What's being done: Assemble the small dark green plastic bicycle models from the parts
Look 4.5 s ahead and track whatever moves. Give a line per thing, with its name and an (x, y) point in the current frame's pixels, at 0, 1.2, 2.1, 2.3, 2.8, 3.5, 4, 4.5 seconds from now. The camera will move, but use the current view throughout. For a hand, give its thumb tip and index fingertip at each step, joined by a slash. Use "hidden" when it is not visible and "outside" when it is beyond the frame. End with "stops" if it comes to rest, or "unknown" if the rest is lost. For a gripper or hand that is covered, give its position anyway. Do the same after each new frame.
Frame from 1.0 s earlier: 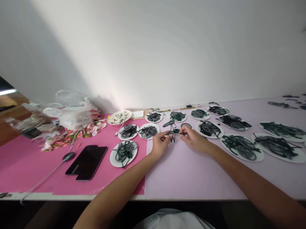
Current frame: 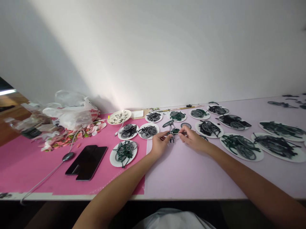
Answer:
small thin black screwdriver: (183, 134) (183, 133) (184, 134) (184, 133) (184, 133) (184, 135) (183, 134) (188, 126)
right hand: (179, 134)/(181, 135) (180, 134)/(183, 137) (179, 133)/(184, 137) (179, 132)/(184, 139) (180, 133)/(184, 136) (180, 134)/(183, 137) (180, 132)/(184, 140) (179, 131)/(187, 131)

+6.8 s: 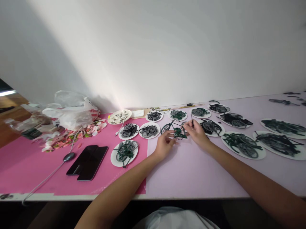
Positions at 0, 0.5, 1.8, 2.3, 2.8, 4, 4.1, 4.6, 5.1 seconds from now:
small thin black screwdriver: (192, 122) (189, 134) stops
right hand: (183, 125)/(191, 127) (178, 135)/(181, 131) (178, 135)/(183, 134) (178, 135)/(183, 134) (178, 135)/(180, 132) (179, 134)/(183, 134) (179, 134)/(181, 133) (178, 134)/(179, 131) (178, 134)/(179, 131)

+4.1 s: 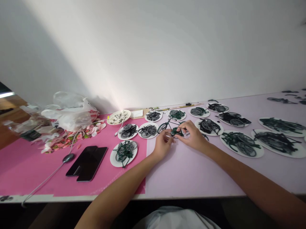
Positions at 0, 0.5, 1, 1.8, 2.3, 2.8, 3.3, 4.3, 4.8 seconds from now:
right hand: (177, 134)/(180, 133) (177, 134)/(178, 131) (177, 134)/(178, 131) (177, 135)/(178, 130) (177, 134)/(179, 132) (178, 133)/(180, 134) (186, 127)/(184, 134) (179, 132)/(178, 133) (179, 132)/(177, 133)

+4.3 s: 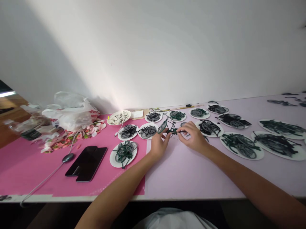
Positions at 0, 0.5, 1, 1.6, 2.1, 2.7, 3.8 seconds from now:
small thin black screwdriver: (187, 135) (187, 135) hidden hidden hidden (188, 128) (188, 128)
left hand: (171, 134)/(169, 130) (170, 134)/(168, 131) (170, 134)/(168, 131) (170, 134)/(168, 131) (171, 134)/(169, 131) (173, 139)/(173, 133) (174, 141)/(176, 135)
right hand: (179, 133)/(178, 134) (179, 133)/(177, 134) (178, 134)/(176, 135) (177, 134)/(177, 136) (181, 129)/(184, 135) (180, 129)/(187, 130) (180, 130)/(187, 130)

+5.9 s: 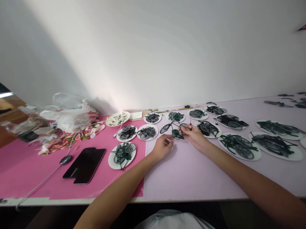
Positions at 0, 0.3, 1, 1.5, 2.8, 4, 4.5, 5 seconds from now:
small thin black screwdriver: (190, 125) (190, 126) (190, 126) (186, 137) (181, 126) (183, 134) stops
left hand: (171, 143)/(174, 139) (173, 146)/(176, 141) (173, 142)/(175, 141) (178, 144)/(175, 136) (174, 142)/(174, 139) (172, 138)/(170, 136) stops
right hand: (181, 128)/(190, 129) (181, 128)/(190, 129) (178, 129)/(189, 130) (174, 135)/(185, 136) (182, 129)/(175, 130) (176, 133)/(180, 139) (178, 129)/(183, 139) (177, 131)/(185, 138)

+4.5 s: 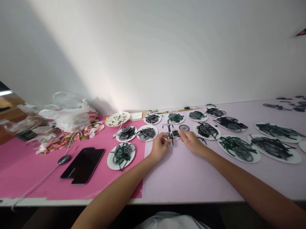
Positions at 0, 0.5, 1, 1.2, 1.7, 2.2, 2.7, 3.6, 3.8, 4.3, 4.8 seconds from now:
right hand: (178, 131)/(183, 141) (176, 132)/(185, 139) (176, 133)/(180, 138) (175, 134)/(179, 137) (179, 131)/(178, 136) (178, 132)/(178, 130) (178, 133)/(177, 128) (177, 133)/(180, 131) (178, 134)/(180, 131) (181, 131)/(182, 130) (179, 134)/(180, 134)

